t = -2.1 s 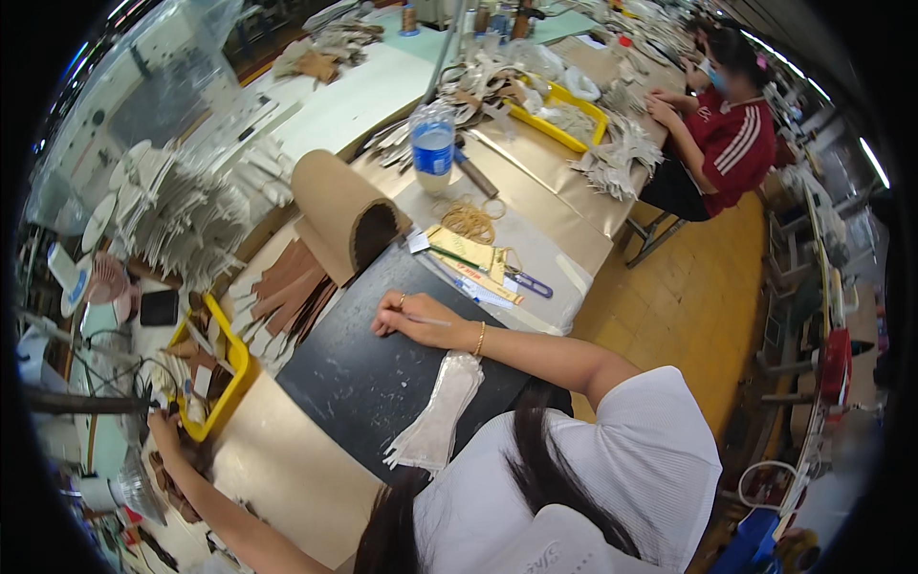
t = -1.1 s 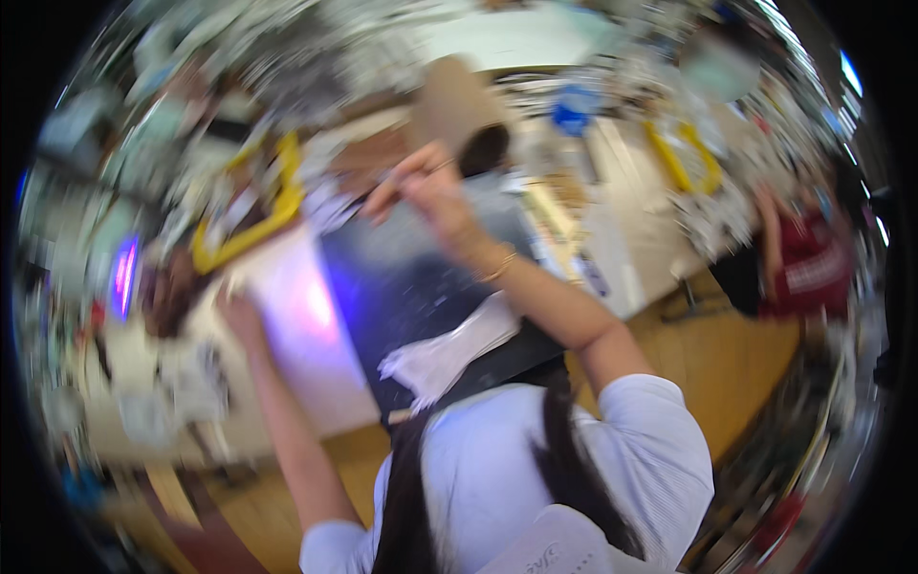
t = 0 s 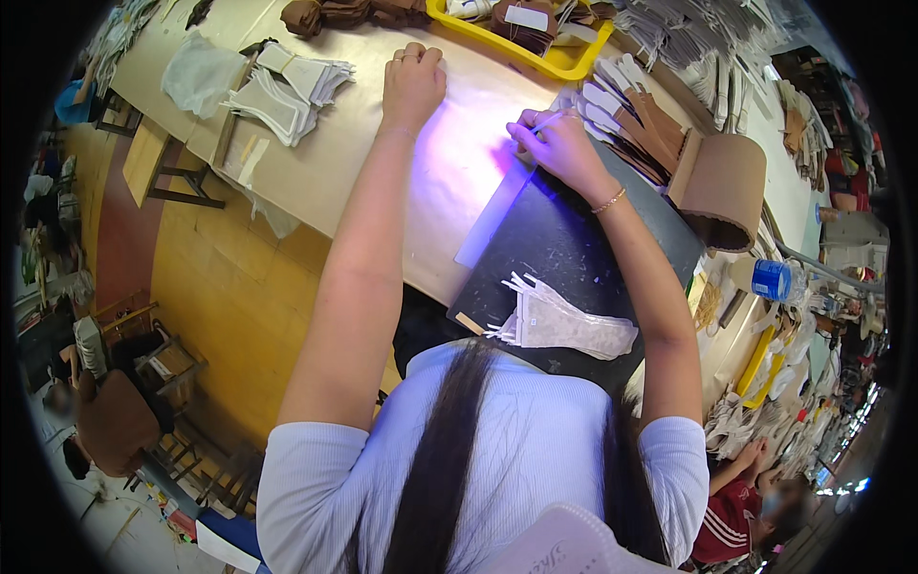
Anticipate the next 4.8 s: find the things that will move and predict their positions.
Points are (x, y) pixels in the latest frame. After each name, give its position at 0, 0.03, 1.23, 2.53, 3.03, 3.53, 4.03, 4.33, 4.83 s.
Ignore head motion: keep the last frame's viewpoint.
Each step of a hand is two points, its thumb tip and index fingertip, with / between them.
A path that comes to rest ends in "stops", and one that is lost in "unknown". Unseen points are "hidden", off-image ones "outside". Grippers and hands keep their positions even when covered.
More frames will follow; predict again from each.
thin translucent marking pen: (545, 123) (545, 124) (571, 128) (689, 337) (714, 360) (617, 358) (658, 371) (637, 372) (672, 365)
yellow cardboard template: (691, 307) (691, 307) (691, 307) (694, 302) (737, 331) (625, 308) (559, 293) stops
stack of white fabric pieces: (562, 324) (562, 324) (562, 324) (562, 324) (559, 301) stops
left hand: (435, 69)/(437, 56) (435, 69)/(437, 57) (438, 60)/(440, 50) (447, 59)/(444, 41) (536, 320)/(567, 280) (578, 329)/(600, 269) (552, 312)/(575, 285) (552, 311)/(567, 293) (558, 314)/(570, 298)
right hand: (507, 131)/(517, 137) (508, 131)/(517, 138) (544, 109)/(541, 100) (685, 316)/(688, 315) (720, 332)/(722, 328) (607, 318)/(606, 304) (655, 335)/(650, 336) (636, 335)/(633, 336) (674, 343)/(673, 320)

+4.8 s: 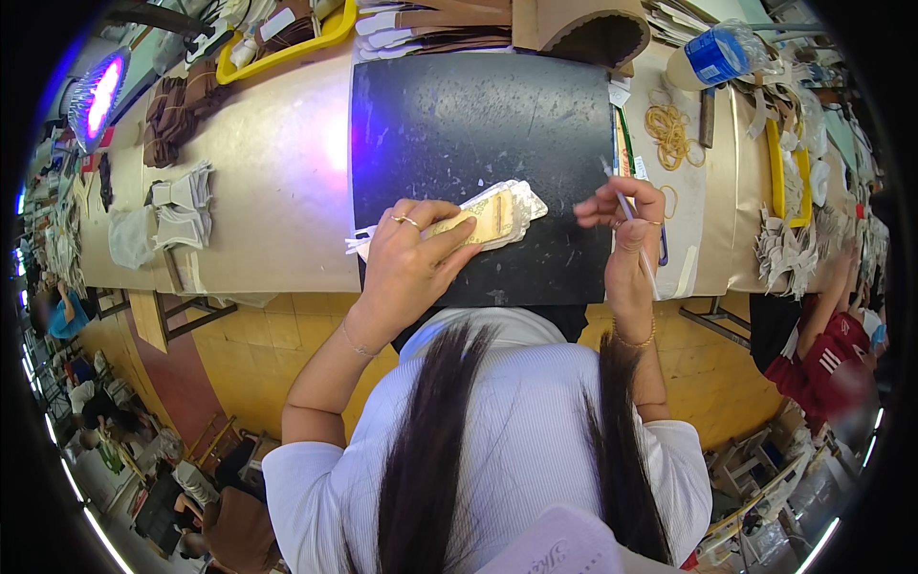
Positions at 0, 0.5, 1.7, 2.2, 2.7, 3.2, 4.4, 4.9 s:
thin translucent marking pen: (634, 232) (562, 217) (577, 258) (505, 272) (502, 270) (503, 281) (503, 273) (556, 248)
yellow cardboard template: (456, 228) (456, 227) (429, 204) (441, 213) (437, 221) (437, 218) (275, 160) (368, 207)
white fabric piece: hidden hidden hidden hidden hidden (447, 231) (265, 163) (299, 191)
left hand: (470, 248)/(468, 225) (477, 243)/(478, 223) (437, 216)/(429, 188) (450, 223)/(439, 187) (457, 245)/(449, 195) (453, 240)/(453, 196) (289, 175)/(275, 135) (390, 228)/(369, 191)
right hand: (613, 204)/(605, 177) (514, 206)/(519, 203) (535, 229)/(526, 204) (482, 299)/(485, 271) (478, 286)/(479, 263) (475, 293)/(478, 271) (481, 281)/(476, 267) (525, 251)/(521, 226)

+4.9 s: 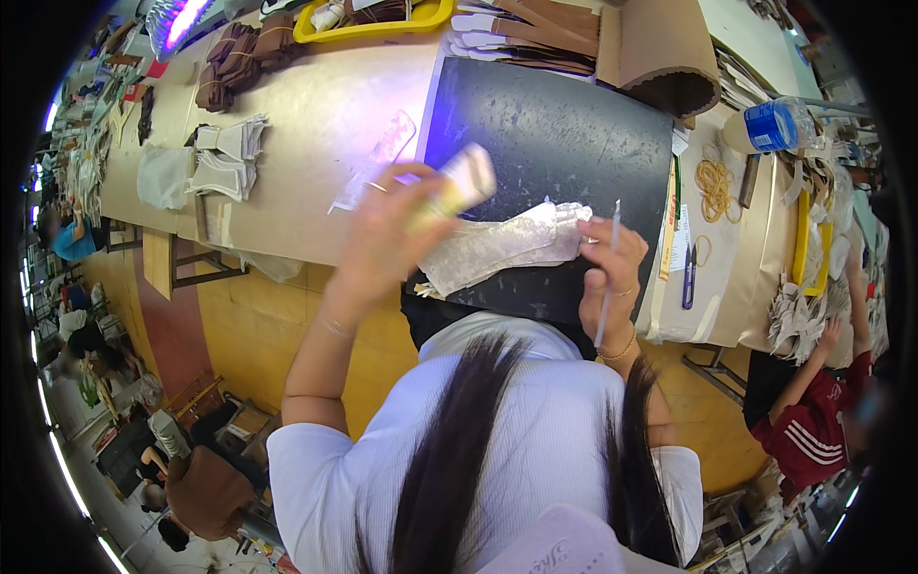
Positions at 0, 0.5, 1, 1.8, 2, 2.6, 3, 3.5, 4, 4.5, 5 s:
thin translucent marking pen: (608, 273) (612, 269) (610, 269) (579, 239) (580, 249) (609, 283) (624, 272) (630, 276) (641, 260) (604, 276) (620, 298)
yellow cardboard template: (442, 197) (503, 234) (502, 234) (501, 236) (501, 237) (413, 175) (407, 166) (516, 241) (525, 243) (523, 243) (515, 238)
white fabric piece: hidden hidden hidden hidden hidden (420, 179) (381, 170) stops
left hand: (451, 222)/(439, 182) (511, 265)/(509, 236) (511, 258)/(514, 238) (515, 256)/(526, 240) (514, 255)/(524, 239) (421, 189)/(410, 163) (422, 186)/(414, 168) (523, 267)/(527, 251) (526, 266)/(534, 248) (526, 265)/(534, 248) (520, 250)/(520, 221)
right hand: (580, 270)/(579, 246) (592, 251)/(579, 226) (592, 251)/(581, 224) (540, 223)/(553, 223) (537, 241)/(550, 241) (580, 258)/(573, 231) (607, 258)/(597, 233) (618, 258)/(603, 235) (637, 248)/(614, 228) (574, 248)/(576, 246) (592, 277)/(590, 255)

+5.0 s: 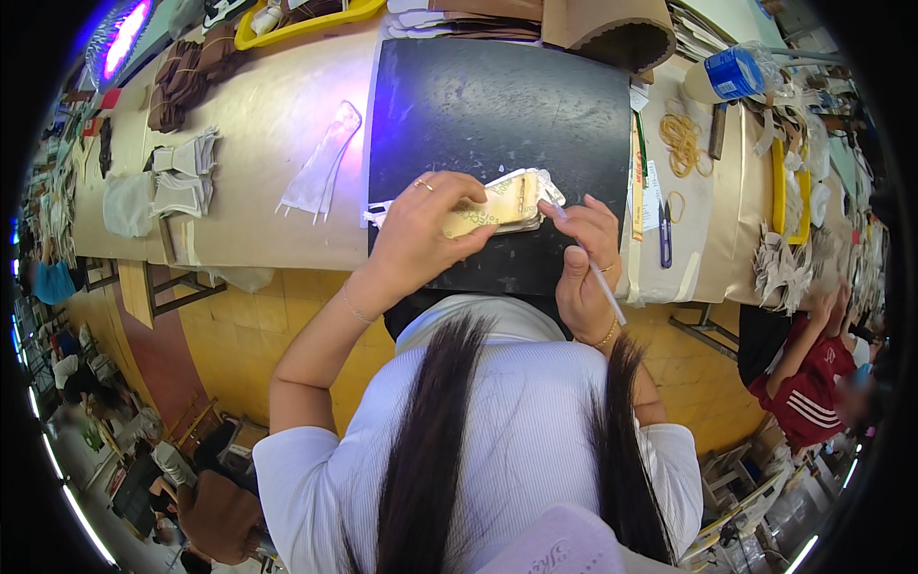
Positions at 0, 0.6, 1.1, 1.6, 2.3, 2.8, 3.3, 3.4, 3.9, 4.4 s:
thin translucent marking pen: (591, 264) (597, 245) (549, 258) (553, 252) (590, 241) (589, 244) (567, 235) (564, 235) (592, 241) (571, 244)
yellow cardboard template: (473, 214) (471, 204) (433, 172) (331, 145) (461, 213) (464, 215) (467, 215) (466, 215) (467, 218) (409, 196)
white fabric piece: hidden (482, 215) (440, 176) (328, 152) (320, 163) stops
left hand: (481, 226)/(476, 196) (482, 220)/(482, 184) (447, 198)/(428, 156) (345, 151)/(329, 131) (475, 236)/(476, 213) (477, 238)/(478, 215) (478, 235)/(481, 215) (481, 237)/(480, 214) (481, 238)/(482, 217) (413, 218)/(403, 192)
right hand: (558, 244)/(553, 222) (595, 247)/(564, 214) (522, 250)/(523, 225) (527, 248)/(527, 225) (573, 232)/(560, 208) (571, 234)/(558, 212) (526, 212)/(529, 203) (522, 211)/(528, 205) (551, 227)/(551, 210) (538, 226)/(540, 208)

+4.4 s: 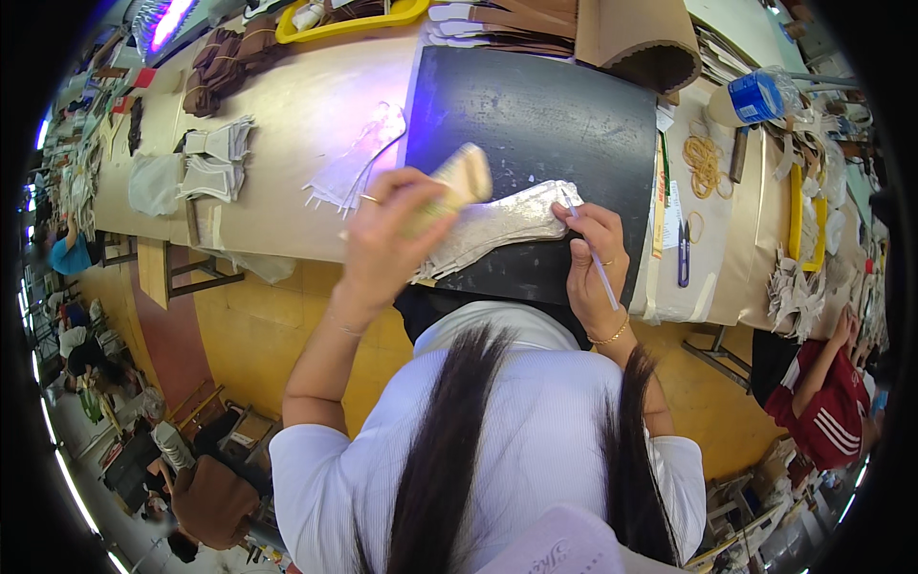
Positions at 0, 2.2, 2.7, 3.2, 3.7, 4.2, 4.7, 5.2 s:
thin translucent marking pen: (594, 255) (607, 257) (608, 252) (624, 246) (624, 246) (596, 252) (628, 250) (614, 243)
yellow cardboard template: (442, 197) (502, 219) (349, 145) (506, 221) stops
white fabric piece: (446, 202) (337, 153) stops
white fabric piece: hidden (508, 226) (353, 146) stops
left hand: (444, 219)/(437, 192) (517, 237)/(516, 217) (366, 147)/(352, 134) (519, 246)/(522, 225) (520, 243)/(523, 222) (519, 243)/(525, 221) (519, 245)/(525, 223) (509, 239)/(513, 219)
right hand: (564, 236)/(566, 219) (571, 233)/(577, 229) (576, 229)/(578, 219) (611, 232)/(600, 214) (600, 225)/(594, 215) (565, 228)/(571, 223) (602, 230)/(594, 217) (594, 221)/(584, 209)

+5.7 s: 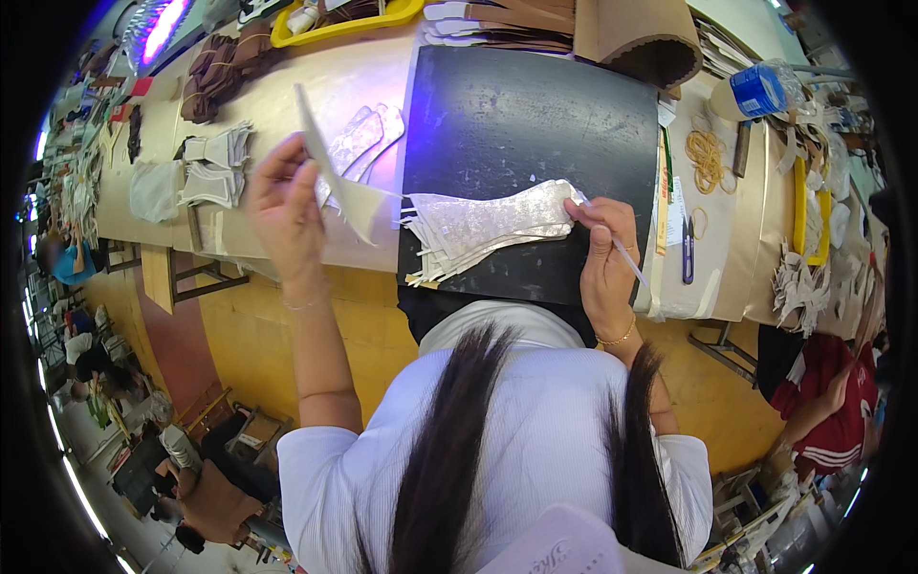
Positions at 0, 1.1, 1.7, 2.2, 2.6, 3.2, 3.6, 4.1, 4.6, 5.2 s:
thin translucent marking pen: (617, 244) (637, 234) (617, 236) (611, 225) (598, 239) (582, 279) (586, 268) (619, 250) (618, 253) (570, 266)
yellow cardboard template: (313, 143) (515, 208) (513, 209) (510, 211) (512, 212) (505, 181) (308, 140) (493, 212) (509, 215) (505, 216)
white fabric piece: (339, 184) (337, 158) (337, 158) (337, 158) (337, 158) (337, 158) (337, 158) hidden hidden hidden
white fabric piece: hidden hidden hidden hidden hidden (498, 189) (317, 135) (339, 162) stops
left hand: (315, 167)/(293, 140) (527, 231)/(526, 210) (528, 231)/(532, 210) (530, 232)/(532, 211) (531, 231)/(533, 210) (511, 195)/(506, 175) (319, 145)/(307, 127) (504, 234)/(508, 211) (512, 236)/(518, 216) (512, 237)/(520, 216)
right hand: (592, 222)/(579, 206) (626, 222)/(608, 204) (578, 210)/(580, 208) (572, 209)/(578, 203) (562, 226)/(568, 222) (550, 262)/(554, 247) (558, 256)/(562, 239) (606, 244)/(592, 220) (603, 239)/(586, 216) (543, 244)/(549, 242)

